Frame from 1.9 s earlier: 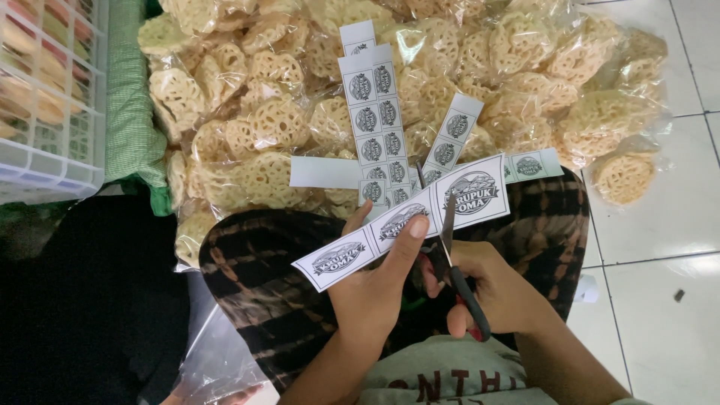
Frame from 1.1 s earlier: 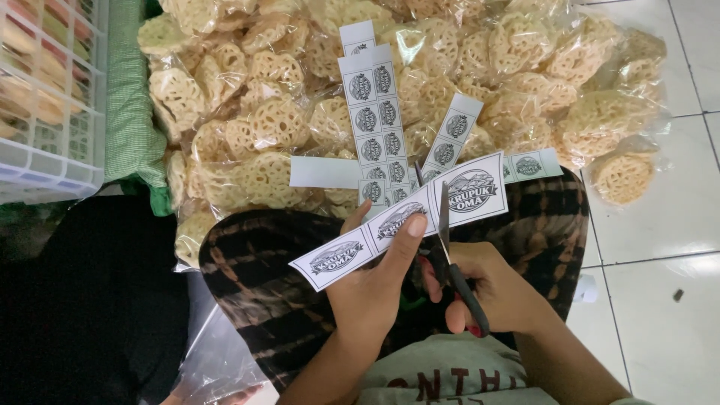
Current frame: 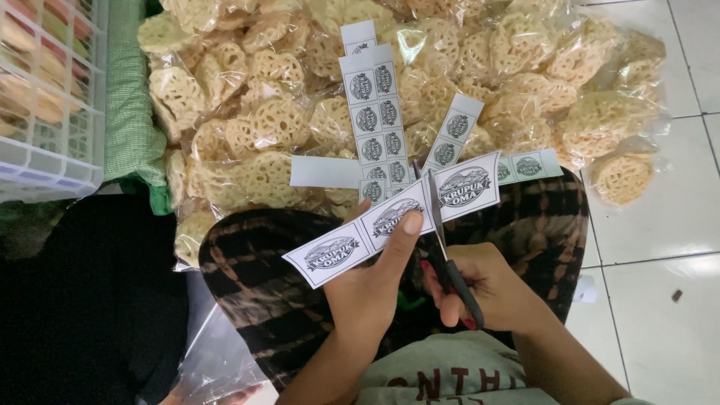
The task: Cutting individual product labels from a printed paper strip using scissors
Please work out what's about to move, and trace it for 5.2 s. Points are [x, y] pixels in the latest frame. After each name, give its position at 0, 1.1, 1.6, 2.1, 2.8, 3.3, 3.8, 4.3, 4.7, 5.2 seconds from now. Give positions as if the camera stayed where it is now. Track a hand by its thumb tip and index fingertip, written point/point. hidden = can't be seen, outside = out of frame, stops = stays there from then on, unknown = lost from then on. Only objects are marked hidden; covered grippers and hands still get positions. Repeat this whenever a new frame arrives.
black and red scissors: [441, 253] [439, 250] [439, 250] [438, 250] [438, 248] [438, 248] [531, 223] [539, 213] [444, 259] [443, 258]
short printed label strip: [396, 218] [393, 216] [391, 214] [389, 213] [383, 214] [354, 225] [381, 226] [424, 196] [425, 198] [433, 205]
left hand: [410, 225]/[397, 202] [410, 222]/[403, 204] [410, 221]/[404, 207] [407, 221]/[397, 201] [406, 221]/[397, 202] [403, 219]/[394, 200] [447, 231]/[414, 196] [405, 210]/[396, 218] [393, 219]/[389, 215] [404, 228]/[395, 236]
right hand: [448, 320]/[448, 300] [439, 314]/[448, 300] [431, 310]/[449, 299] [431, 312]/[448, 300] [424, 310]/[444, 298] [427, 304]/[446, 299] [464, 249]/[459, 245] [536, 275]/[462, 230] [445, 329]/[411, 272] [445, 328]/[442, 292]

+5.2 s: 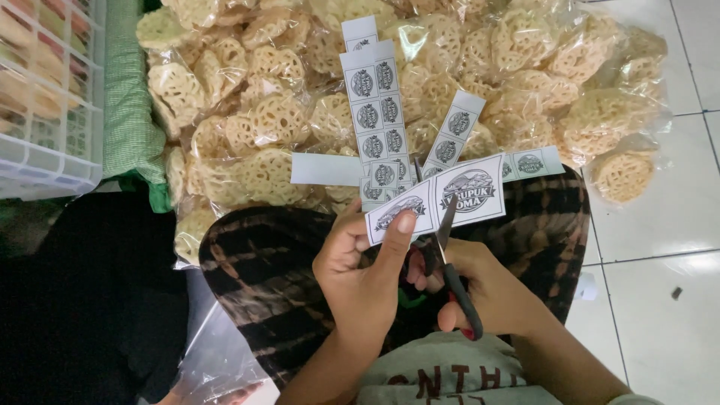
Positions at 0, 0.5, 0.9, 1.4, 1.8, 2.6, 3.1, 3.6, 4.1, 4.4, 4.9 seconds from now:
short printed label strip: [435, 202] [436, 205] [436, 205] [436, 206] [432, 203] [426, 200] [421, 200] [418, 200] [393, 210] stops
left hand: [406, 226]/[396, 234] [408, 228]/[398, 240] [407, 229]/[397, 240] [409, 229]/[400, 236] [405, 225]/[395, 235] [402, 223]/[393, 236] [399, 224]/[393, 233] [399, 222]/[393, 237] [399, 221]/[394, 225] [397, 221]/[393, 215] [396, 220]/[392, 213]
right hand: [448, 327]/[444, 291] [458, 327]/[422, 289] [457, 329]/[425, 291] [457, 328]/[443, 294] [450, 321]/[433, 294] [439, 317]/[443, 299] [438, 314]/[442, 301] [431, 310]/[443, 300] [426, 309]/[446, 297] stops

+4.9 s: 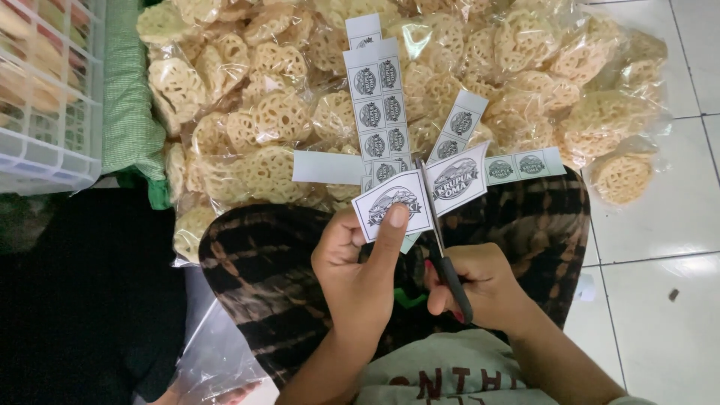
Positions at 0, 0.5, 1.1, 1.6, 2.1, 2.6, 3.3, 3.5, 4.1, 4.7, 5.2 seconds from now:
black and red scissors: [440, 247] [451, 241] [505, 198] [433, 163] [525, 145] [469, 205] [443, 241] [444, 244] stops
short printed label strip: [393, 207] [383, 202] [376, 185] [354, 190] [343, 203] hidden hidden hidden hidden hidden hidden
long printed label strip: [395, 124] [395, 124] [395, 124] [395, 124] [434, 119] [282, 174] [354, 215] [353, 214] [358, 216] stops
left hand: [398, 220]/[394, 212] [389, 215]/[383, 208] [381, 184]/[363, 172] [367, 182]/[367, 173] [410, 197]/[386, 161] [358, 168]/[360, 172] [437, 209]/[416, 210] [420, 223]/[406, 204] [421, 226]/[407, 208] stops
right hand: [425, 310]/[443, 298] [427, 293]/[445, 292] [467, 228]/[480, 251] [409, 177]/[425, 177] [458, 166]/[479, 174] [441, 240]/[449, 234] [435, 308]/[437, 281] [446, 304]/[438, 280] [453, 314]/[454, 287] [452, 313]/[460, 287] [455, 311]/[446, 286]

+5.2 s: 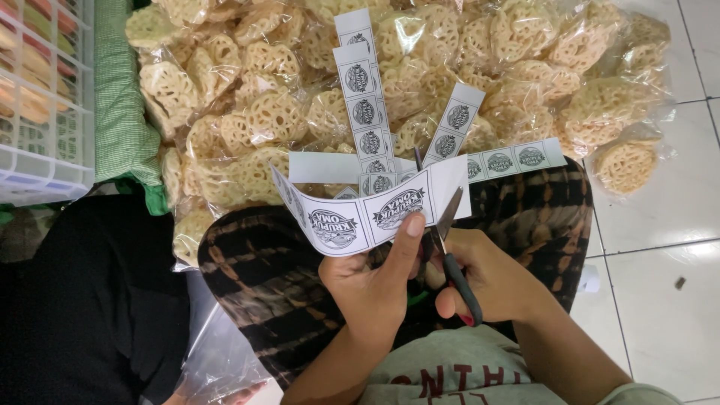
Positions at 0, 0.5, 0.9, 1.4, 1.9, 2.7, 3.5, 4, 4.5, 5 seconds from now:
black and red scissors: [441, 245] [440, 245] [438, 242] [437, 243] [436, 241] [434, 238] [435, 238] [430, 244] stops
left hand: [414, 227]/[399, 211] [413, 225]/[406, 217] [411, 223]/[404, 217] [411, 224]/[407, 220] [412, 225]/[398, 209] [409, 224]/[395, 210] [413, 222]/[399, 207] [409, 222]/[399, 189] [406, 223]/[399, 192] [407, 219]/[366, 171]
right hand: [451, 311]/[444, 284] [444, 306]/[438, 285] [438, 306]/[435, 283] [435, 305]/[433, 285] [420, 295]/[439, 288] [420, 294]/[437, 287] [419, 288]/[437, 293] [412, 292]/[439, 304] stops

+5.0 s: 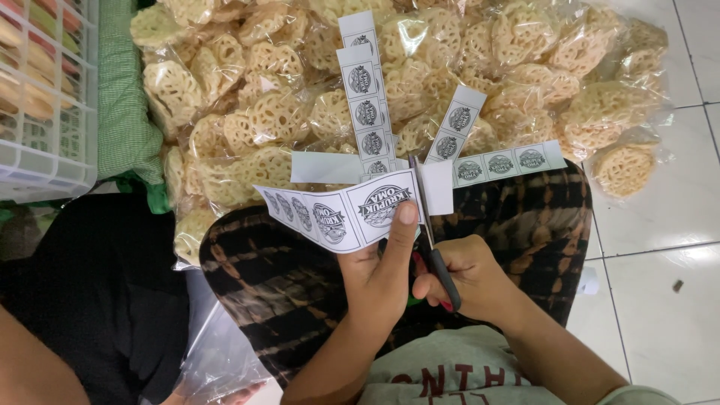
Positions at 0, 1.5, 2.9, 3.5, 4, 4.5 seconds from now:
black and red scissors: [429, 240] [638, 215] [516, 191] [443, 252] stops
long printed label strip: [331, 223] [329, 192] [315, 210] [318, 244] stops
blank paper scrap: [438, 188] [608, 223] hidden hidden hidden hidden
left hand: [409, 216]/[369, 168] [399, 206]/[382, 185] [397, 208]/[370, 184] [407, 225]/[401, 219] [410, 228]/[403, 223] [409, 230]/[401, 225]
right hand: [409, 290]/[437, 302] [610, 227]/[619, 240] [506, 245]/[458, 216] [447, 333]/[422, 281] [451, 331]/[440, 289] [454, 332]/[422, 287]

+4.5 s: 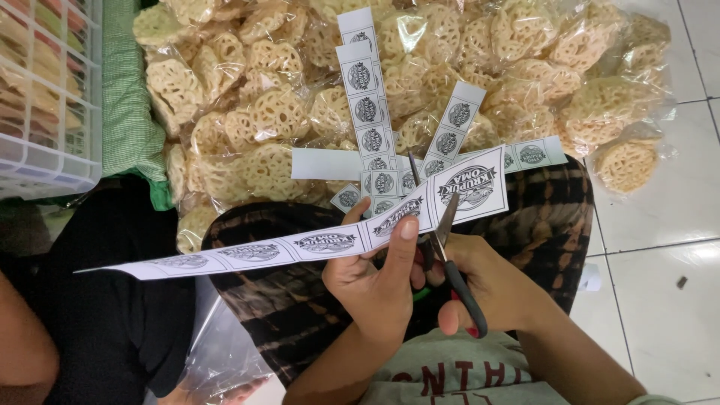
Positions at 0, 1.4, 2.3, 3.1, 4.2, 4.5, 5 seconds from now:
long printed label strip: [321, 243] [316, 238] [315, 235] [314, 231] [313, 228] [312, 228] [289, 223]
single printed label: hidden hidden hidden hidden [455, 174] [455, 174] [436, 167]
left hand: [407, 227]/[400, 222] [401, 225]/[379, 200] [405, 224]/[395, 210] [405, 222]/[392, 207] [401, 220]/[392, 209] [402, 219]/[391, 209] [403, 218]/[388, 204]
right hand: [452, 328]/[422, 284] [448, 314]/[432, 295] [436, 308]/[436, 300] [421, 305]/[439, 299] [423, 306]/[436, 294] [421, 304]/[438, 293] [417, 299]/[436, 298]

